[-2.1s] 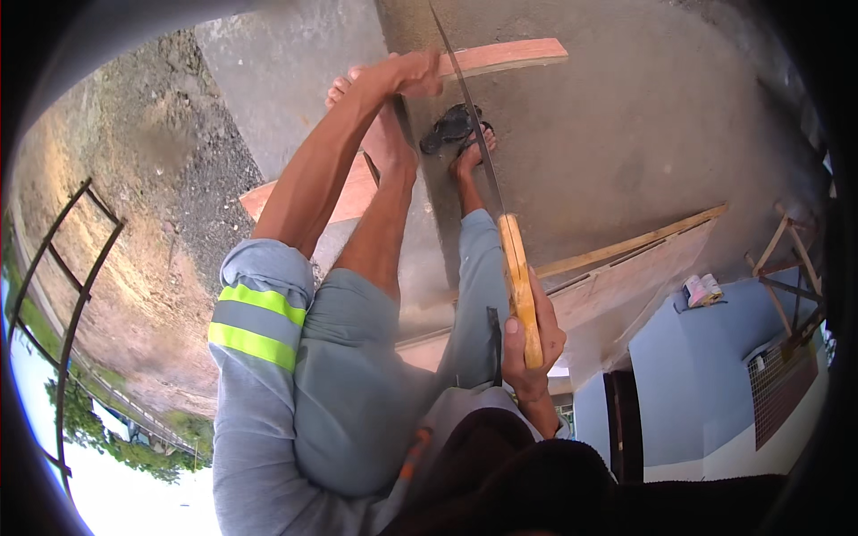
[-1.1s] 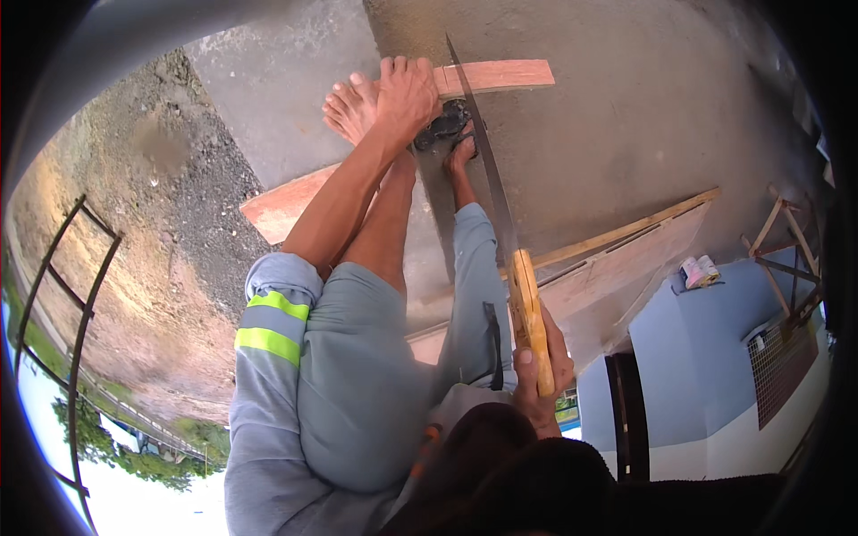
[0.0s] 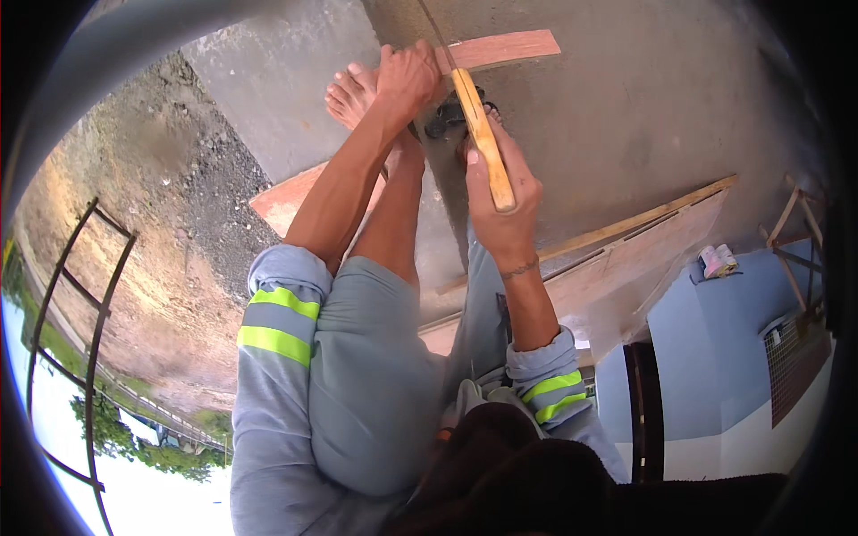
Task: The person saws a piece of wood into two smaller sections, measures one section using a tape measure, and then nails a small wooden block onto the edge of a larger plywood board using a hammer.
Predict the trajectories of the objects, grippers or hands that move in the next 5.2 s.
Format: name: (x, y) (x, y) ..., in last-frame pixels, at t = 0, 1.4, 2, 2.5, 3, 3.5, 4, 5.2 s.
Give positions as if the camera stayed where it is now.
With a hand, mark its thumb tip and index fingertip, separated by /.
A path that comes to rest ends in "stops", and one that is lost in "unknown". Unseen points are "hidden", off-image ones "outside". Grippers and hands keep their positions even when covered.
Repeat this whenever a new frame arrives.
hand saw with yellow wooden handle: (457, 74) (483, 166) (516, 244) (493, 193) (479, 139) (471, 94) (464, 79) (497, 189)
right hand: (477, 157)/(494, 116) (499, 263)/(519, 220) (527, 350)/(547, 306) (512, 295)/(530, 250) (505, 241)/(518, 198) (493, 187)/(510, 144) (499, 190)/(514, 147) (515, 285)/(533, 241)

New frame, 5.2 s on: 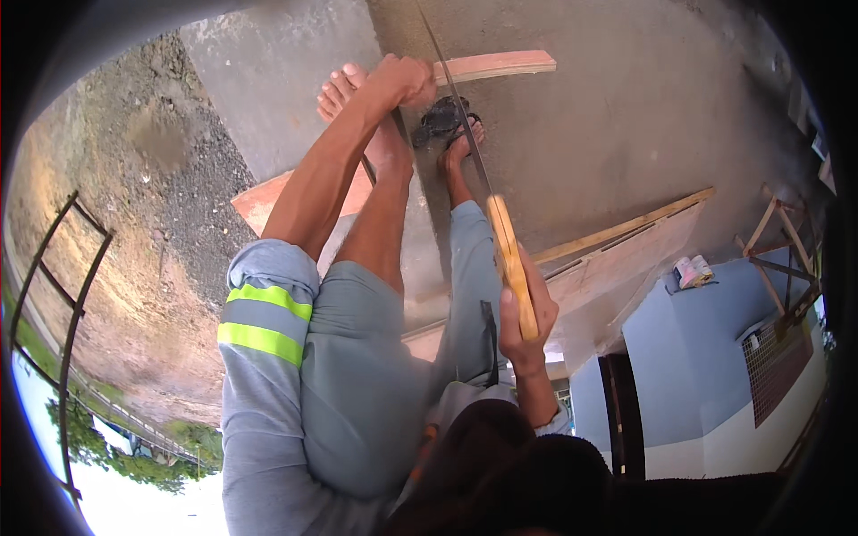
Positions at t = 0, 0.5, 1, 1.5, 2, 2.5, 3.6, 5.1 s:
hand saw with yellow wooden handle: (491, 192) (450, 85) (450, 77) (458, 99) (454, 91) (499, 237) (481, 190) (459, 61)
short reddish plywood block: (500, 63) (493, 39) (488, 60) (496, 83) (498, 67) (492, 58) (490, 58) (513, 65)
left hand: (429, 88)/(419, 80) (420, 80)/(416, 63) (419, 78)/(409, 55) (410, 76)/(405, 74) (412, 72)/(408, 74) (408, 75)/(401, 74) (405, 72)/(401, 72) (427, 72)/(425, 70)
right hand: (506, 287)/(524, 243) (457, 187)/(488, 136) (461, 160)/(494, 120) (473, 186)/(493, 148) (456, 191)/(486, 148) (507, 352)/(537, 302) (493, 292)/(513, 248) (470, 140)/(489, 108)

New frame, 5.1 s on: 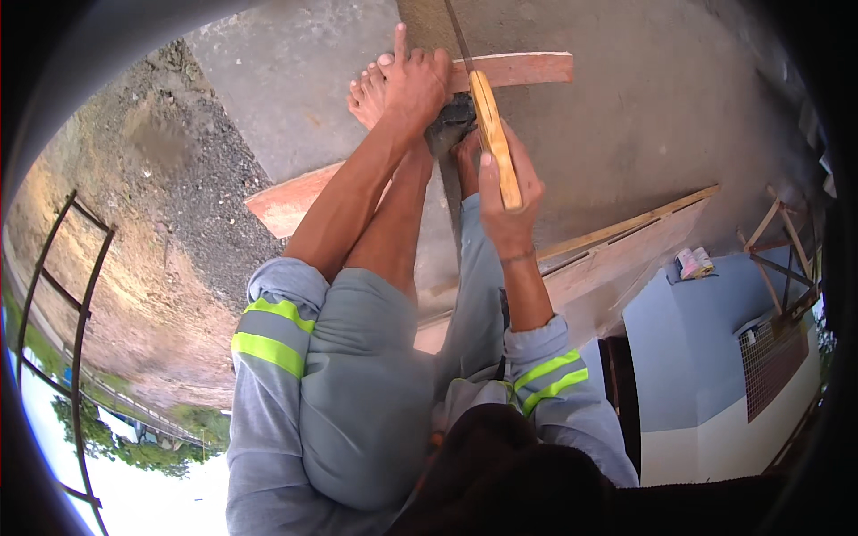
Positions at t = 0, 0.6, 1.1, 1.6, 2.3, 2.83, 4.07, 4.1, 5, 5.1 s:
hand saw with yellow wooden handle: (475, 75) (467, 113) (499, 234) (505, 275) (468, 98) (527, 190) (283, 92) stops
short reddish plywood block: (521, 67) (499, 68) (540, 69) (503, 75) (525, 68) (547, 17) (289, 211) (288, 190) (692, 228) (698, 282)
short reddish plywood block: hidden hidden hidden hidden hidden (415, 86) (261, 248) (264, 238) (654, 272) (664, 309)
left hand: (433, 75)/(432, 72) (417, 80)/(413, 77) (508, 35)/(488, 15) (512, 26)/(498, 10) (524, 22)/(511, 10) (401, 74)/(388, 70) (218, 195)/(224, 149) (200, 182)/(215, 142) (717, 213)/(698, 204) (735, 277)/(714, 237)
right hand: (487, 157)/(504, 123) (481, 200)/(502, 159) (498, 336)/(527, 292) (519, 363)/(535, 324) (472, 182)/(493, 144) (537, 285)/(549, 249) (411, 44)/(414, 41) (419, 53)/(425, 42) (712, 321)/(724, 295) (691, 338)/(713, 315)

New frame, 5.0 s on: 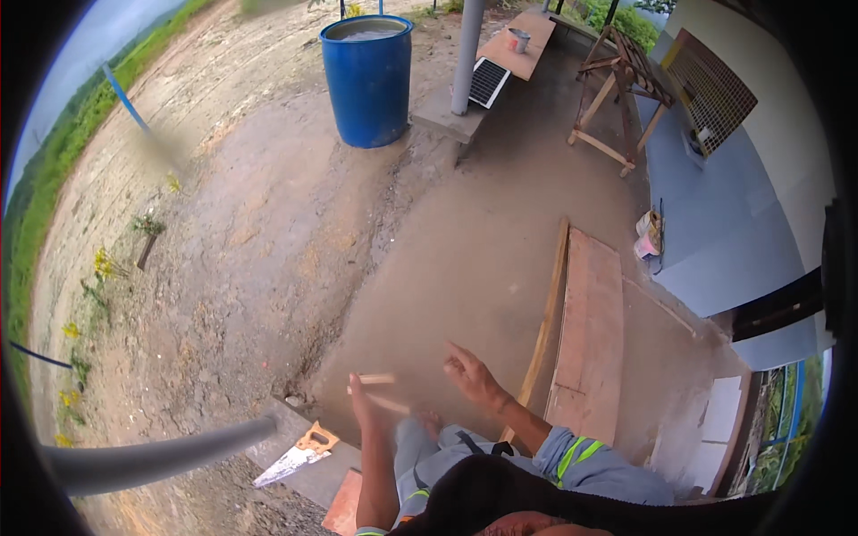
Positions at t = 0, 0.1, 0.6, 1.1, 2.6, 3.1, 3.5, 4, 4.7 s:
short reddish plywood block: (374, 379) (422, 372) (417, 294) (454, 156) (523, 80) (529, 60) (523, 65) (532, 49) (553, 28)
short reddish plywood block: (387, 403) (422, 400) (406, 303) (449, 157) hidden hidden hidden hidden hidden
small white paint bucket: (517, 40) (517, 40) (517, 40) (517, 40) (517, 40) (517, 40) (515, 47) (530, 36) (552, 21)
left hand: (350, 376)/(368, 373) (391, 360)/(399, 359) (395, 257)/(397, 259) (460, 128)/(456, 134) (529, 74)/(525, 75) (524, 46)/(518, 54) (512, 53)/(513, 57) (532, 45)/(528, 42) (547, 23)/(548, 24)
right hand: (449, 363)/(447, 346) (485, 372)/(487, 344) (492, 283)/(483, 273) (553, 357)/(550, 360) (610, 118)/(608, 120) (605, 100)/(603, 103) (599, 92)/(597, 96) (593, 58)/(593, 59) (584, 41)/(584, 44)

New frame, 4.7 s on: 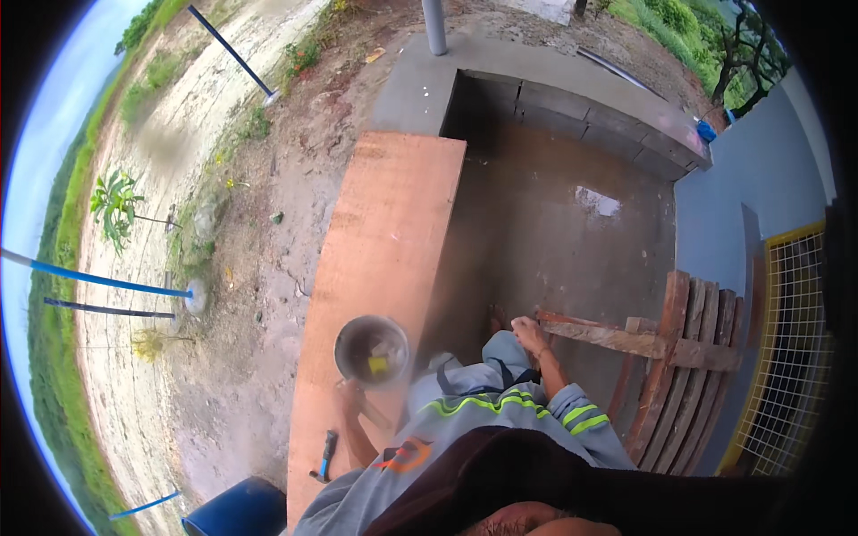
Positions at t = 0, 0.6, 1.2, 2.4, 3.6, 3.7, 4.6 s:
short reddish plywood block: (374, 414) (424, 252) (482, 291) (399, 234) (407, 293) stops
short reddish plywood block: hidden hidden (456, 263) (379, 251) stops
small white paint bucket: (371, 351) (424, 155) (412, 89) stops
blue-handled claw hammer: (326, 457) (326, 457) (326, 457) (333, 474) (363, 293) stops
large plywood board: (371, 295) (371, 295) (371, 295) (371, 295) (389, 249) (384, 248) (411, 261)
left hand: (355, 381)/(358, 384) (405, 186)/(398, 189) (418, 275)/(427, 280) (338, 458)/(354, 461) (435, 279)/(450, 279) (434, 280)/(450, 281) (456, 288)/(479, 304)
right hand: (514, 324)/(514, 325) (459, 172)/(457, 176) (429, 93)/(425, 104) (395, 253)/(370, 239) (438, 148)/(450, 146) (438, 148)/(448, 147) (447, 155)/(450, 152)

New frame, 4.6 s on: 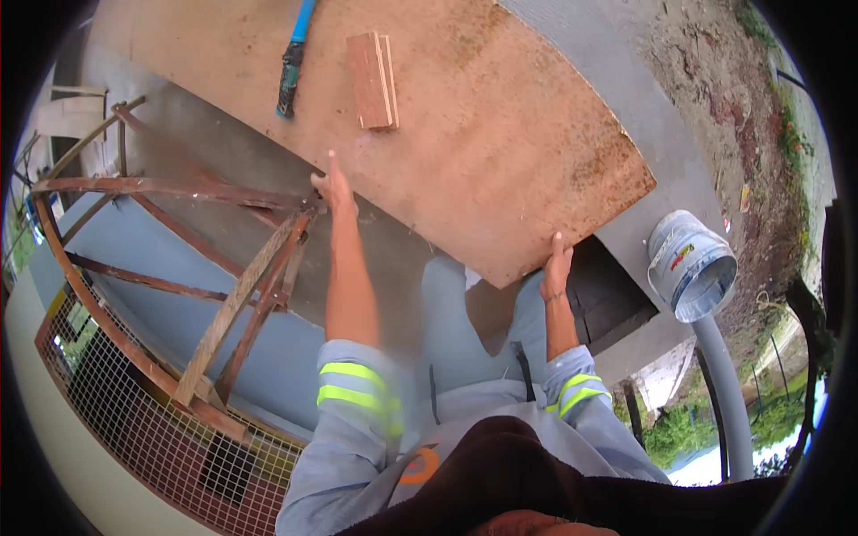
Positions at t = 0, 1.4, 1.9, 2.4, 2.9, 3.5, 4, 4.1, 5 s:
short reddish plywood block: (367, 79) (352, 94) (638, 142) (601, 132) (591, 133) (578, 144) (568, 153) (569, 156) (563, 159)
large plywood board: (389, 100) (370, 104) (366, 134) (517, 85) (501, 84) (486, 90) stops
left hand: (331, 161)/(313, 180) (346, 203)/(354, 208) (367, 215)/(352, 228) (595, 115)/(602, 103) (617, 121)/(603, 113) (631, 130)/(642, 109) (625, 137)/(631, 124) (628, 137)/(629, 131) (618, 146)/(622, 138)
right hand: (559, 233)/(564, 233) (378, 89)/(410, 38) (684, 120)/(702, 128) (662, 116)/(683, 126) (639, 115)/(664, 106) (651, 138)/(654, 122) (640, 151)/(643, 137) (640, 158)/(641, 144) (630, 166)/(637, 153)

